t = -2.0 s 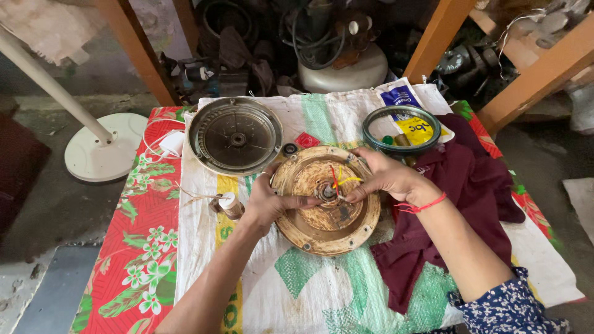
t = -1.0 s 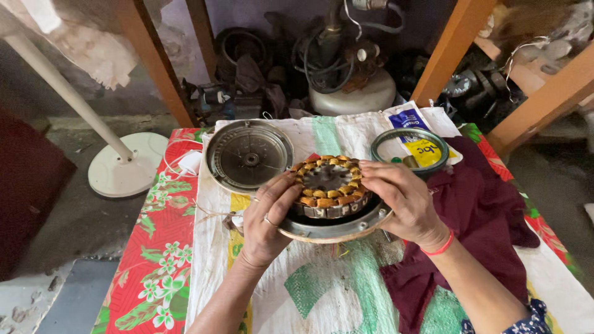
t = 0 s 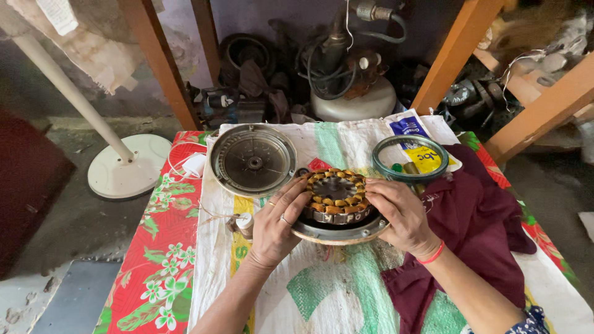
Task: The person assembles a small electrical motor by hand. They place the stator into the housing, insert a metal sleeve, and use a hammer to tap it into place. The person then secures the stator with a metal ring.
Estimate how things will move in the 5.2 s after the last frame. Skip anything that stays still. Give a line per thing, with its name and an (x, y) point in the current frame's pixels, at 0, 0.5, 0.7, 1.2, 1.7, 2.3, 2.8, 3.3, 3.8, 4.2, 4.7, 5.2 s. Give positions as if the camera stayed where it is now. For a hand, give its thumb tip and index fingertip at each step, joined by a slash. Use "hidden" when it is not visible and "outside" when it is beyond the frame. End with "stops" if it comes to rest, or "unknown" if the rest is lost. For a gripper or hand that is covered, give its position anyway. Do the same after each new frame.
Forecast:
right hand: (363, 216)/(369, 195) (360, 213)/(366, 188) (350, 223)/(363, 184) (352, 230)/(343, 187) (351, 231)/(344, 186) (355, 227)/(348, 195) (358, 224)/(355, 189) (349, 237)/(344, 186) (355, 231)/(352, 193) (354, 229)/(355, 187) (353, 230)/(360, 176) (358, 220)/(351, 181)

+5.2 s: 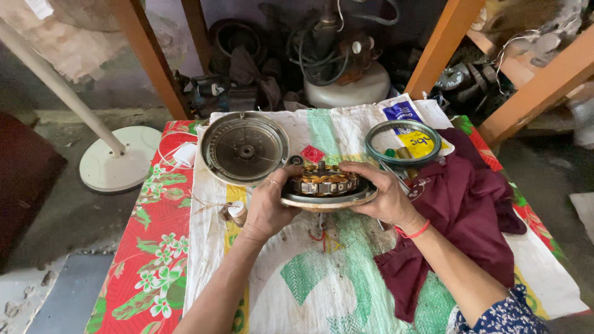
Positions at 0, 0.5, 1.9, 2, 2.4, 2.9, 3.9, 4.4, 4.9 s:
beige motor housing with copper-wound stator: (327, 186) (328, 188) (324, 187) (323, 187) (326, 179) (323, 174) (322, 178) stops
left hand: (305, 200)/(298, 167) (305, 201)/(304, 170) (262, 181)/(300, 182) (274, 175)/(304, 178) (280, 168)/(300, 159) (270, 169)/(297, 156) (277, 168)/(303, 158) (277, 168)/(302, 157) (275, 167)/(299, 155)
right hand: (350, 206)/(343, 167) (352, 207)/(348, 157) (352, 205)/(343, 167) (352, 204)/(342, 167) (347, 197)/(348, 163) (393, 180)/(380, 134) (327, 180)/(339, 175) (320, 171)/(343, 177) (330, 186)/(332, 166)

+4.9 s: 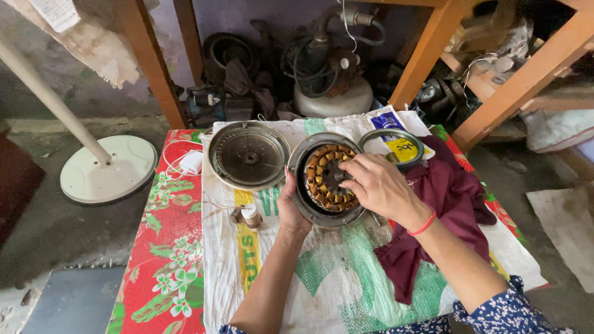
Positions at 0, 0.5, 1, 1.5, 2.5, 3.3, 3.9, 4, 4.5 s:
beige motor housing with copper-wound stator: (329, 179) (326, 179) (330, 174) (334, 175) (336, 177) (336, 174) (334, 168) (339, 174) (337, 189)
left hand: (287, 171)/(307, 160) (282, 173)/(306, 163) (283, 173)/(306, 161) (291, 168)/(311, 159) (295, 169)/(308, 159) (296, 167)/(308, 156) (339, 200)/(342, 158) (343, 203)/(349, 163) (345, 214)/(366, 189)
right hand: (342, 185)/(344, 167) (342, 183)/(336, 174) (336, 175)/(343, 173) (346, 178)/(346, 172) (344, 180)/(349, 177) (343, 176)/(351, 172) (338, 190)/(336, 178) (336, 193)/(334, 178) (348, 206)/(344, 189)

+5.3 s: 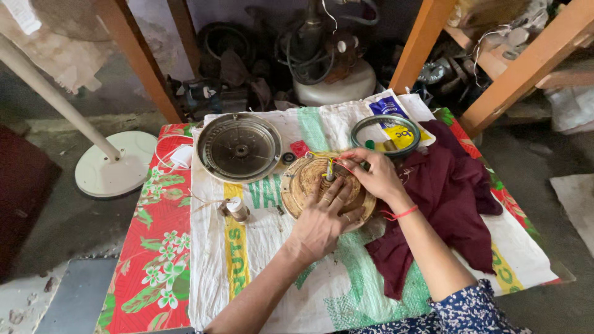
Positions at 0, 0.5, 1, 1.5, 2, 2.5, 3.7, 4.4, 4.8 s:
maroon cloth: (442, 200) (442, 200) (426, 199) (453, 184) (445, 198) stops
silver metal sleeve tube: hidden hidden hidden (418, 174) (413, 172) (407, 169) (394, 188) (378, 168) (380, 172)
left hand: (341, 229)/(362, 209) (302, 170)/(299, 162) (295, 173)/(301, 176) (293, 171)/(300, 175) (292, 170)/(297, 175) (293, 172)/(299, 174) (343, 194)/(342, 181) (339, 198)/(342, 185) (341, 194)/(334, 177)
right hand: (350, 165)/(345, 154) (353, 171)/(354, 162) (422, 190)/(422, 180) (499, 176)/(490, 169) (408, 174)/(409, 166) (394, 172)/(411, 155) (419, 179)/(419, 179) (406, 155)/(401, 156) (408, 164)/(409, 160)

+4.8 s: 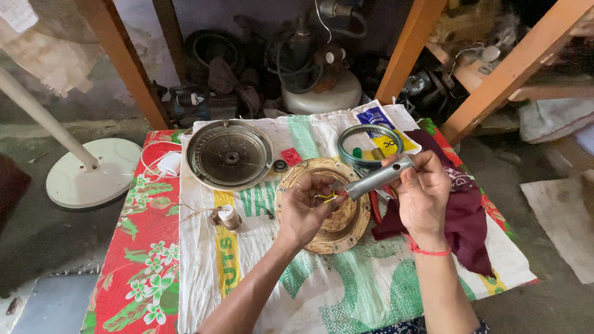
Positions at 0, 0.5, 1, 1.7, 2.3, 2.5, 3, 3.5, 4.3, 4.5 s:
silver metal sleeve tube: (379, 177) (380, 182) (381, 182) (375, 181) (369, 178) (369, 176) (360, 181) (345, 189) (338, 194) (340, 194)
left hand: (341, 199)/(334, 183) (332, 196)/(329, 190) (339, 200)/(339, 190) (341, 204)/(344, 192) (341, 201)/(335, 186) (338, 198)/(334, 188) (343, 206)/(335, 185) (330, 229)/(330, 180) (331, 223)/(328, 183) (330, 221)/(327, 182)
right hand: (408, 169)/(408, 166) (410, 182)/(413, 177) (412, 183)/(414, 178) (394, 186)/(412, 181) (386, 177)/(401, 171) (386, 174)/(402, 169) (372, 180)/(385, 173) (346, 193)/(360, 172) (340, 202)/(352, 176) (333, 208)/(339, 180)

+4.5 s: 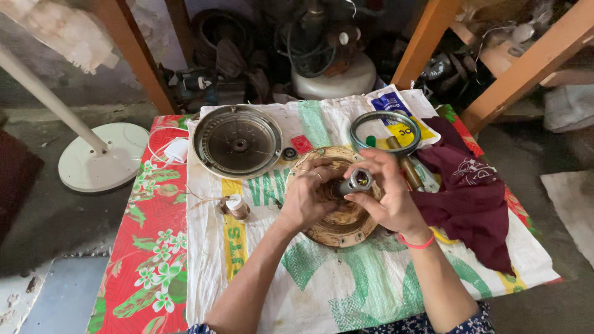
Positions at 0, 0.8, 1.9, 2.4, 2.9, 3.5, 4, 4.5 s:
silver metal sleeve tube: (354, 183) (349, 183) (352, 180) (350, 179) (348, 177) (350, 178) (344, 170) (348, 172)
left hand: (341, 210)/(340, 171) (338, 219)/(340, 170) (349, 195)/(345, 173) (345, 193)/(343, 172) (342, 192)/(342, 172) (346, 193)/(342, 170) (346, 186)/(339, 168) (348, 187)/(344, 169)
right hand: (347, 197)/(355, 169) (340, 197)/(351, 167) (355, 190)/(360, 175) (343, 192)/(355, 178) (344, 188)/(359, 173) (406, 179)/(409, 162) (405, 163)/(415, 162) (396, 171)/(411, 157)

